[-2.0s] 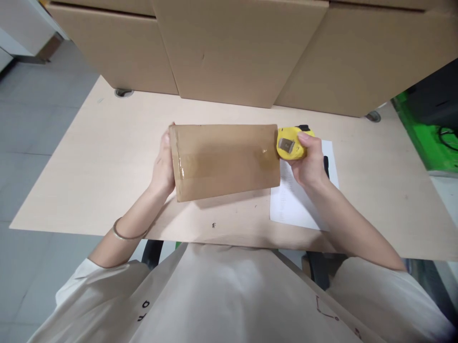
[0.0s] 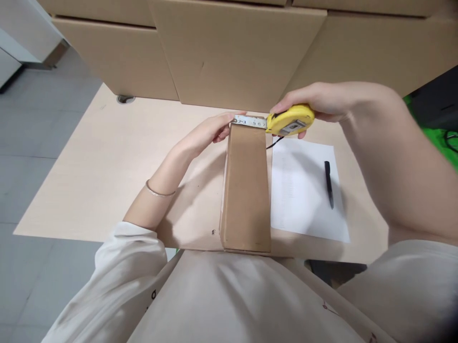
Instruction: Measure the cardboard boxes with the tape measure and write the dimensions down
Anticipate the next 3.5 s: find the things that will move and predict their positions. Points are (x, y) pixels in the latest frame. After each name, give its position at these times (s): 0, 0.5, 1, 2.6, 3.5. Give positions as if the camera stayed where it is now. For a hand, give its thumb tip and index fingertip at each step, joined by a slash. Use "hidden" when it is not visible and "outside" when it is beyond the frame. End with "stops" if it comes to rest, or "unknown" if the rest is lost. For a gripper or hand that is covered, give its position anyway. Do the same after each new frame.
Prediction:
yellow tape measure: (291, 121) (291, 122) (290, 127) (250, 147) (279, 146)
left hand: (234, 111)/(240, 117) (238, 113)/(249, 122) (239, 112)/(241, 118) (240, 142)/(224, 153) (209, 138)/(211, 134)
right hand: (267, 112)/(267, 127) (258, 116)/(265, 128) unknown

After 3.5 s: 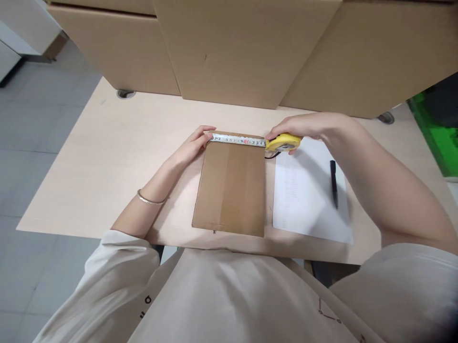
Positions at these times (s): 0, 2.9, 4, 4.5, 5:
yellow tape measure: (283, 144) (307, 156) (296, 154) (235, 166) (241, 162)
left hand: (211, 135)/(213, 131) (193, 143)/(201, 141) (196, 148)/(195, 147) (202, 161)/(207, 136) (243, 238)/(256, 245)

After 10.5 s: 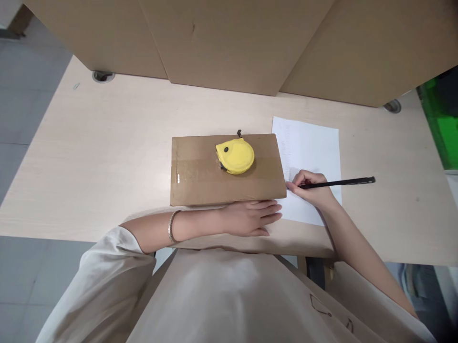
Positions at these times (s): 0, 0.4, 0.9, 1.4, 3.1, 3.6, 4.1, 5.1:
small brown cardboard box: (228, 170) (228, 170) (228, 170) (228, 170) (193, 168) (239, 161) (236, 191) (236, 191)
yellow tape measure: (236, 155) (236, 155) (236, 155) (236, 155) (304, 103) (282, 97) (300, 88) (325, 109)
black pen: (333, 183) (334, 183) (335, 180) (302, 162) (259, 157) stops
right hand: (281, 184)/(298, 189) (282, 183)/(300, 190) (290, 186)/(304, 188) (299, 170)/(310, 184) (342, 57)/(283, 99) (327, 63)/(266, 87) (321, 59)/(292, 77) (295, 90)/(295, 121)

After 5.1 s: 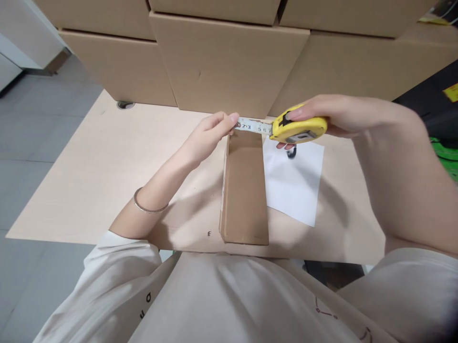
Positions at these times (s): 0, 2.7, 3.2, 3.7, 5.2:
yellow tape measure: (298, 128) (251, 151) (249, 150) (284, 152) (290, 180)
left hand: (241, 112)/(225, 133) (207, 151)/(207, 147) (214, 147)/(217, 147) (214, 148)/(216, 148) unknown
right hand: (274, 115)/(276, 136) (225, 148)/(241, 149) (229, 145)/(240, 149) (263, 147)/(274, 156) (272, 169)/(273, 182)

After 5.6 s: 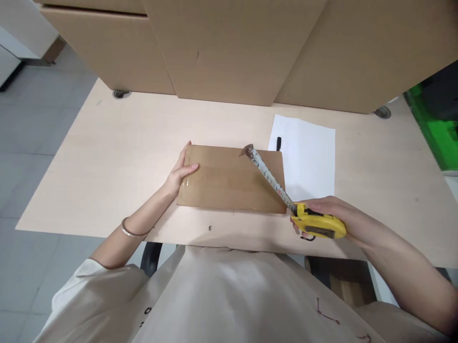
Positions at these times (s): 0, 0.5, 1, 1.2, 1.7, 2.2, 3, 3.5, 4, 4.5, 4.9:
yellow tape measure: (318, 223) (275, 157) (265, 154) (263, 154) (241, 152) (305, 150) (308, 162) (289, 168) (271, 174) (265, 163) (265, 163)
black pen: (279, 145) (279, 145) (279, 145) (279, 145) (279, 145) (279, 145) (279, 145) (279, 145) (279, 145) (289, 150) (348, 161)
left hand: (199, 164)/(193, 140) (177, 139)/(199, 148) (194, 144)/(200, 145) (190, 141)/(197, 138) (230, 142)/(219, 154) (188, 140)/(180, 148) (196, 144)/(203, 147) (206, 185)/(213, 174) (235, 213)/(255, 208) (236, 212)/(259, 206) (301, 248)/(303, 217)
right hand: (301, 203)/(295, 220) (247, 147)/(267, 158) (240, 148)/(261, 152) (242, 148)/(264, 155) (216, 142)/(241, 153) (285, 141)/(298, 157) (280, 158)/(306, 165) unknown

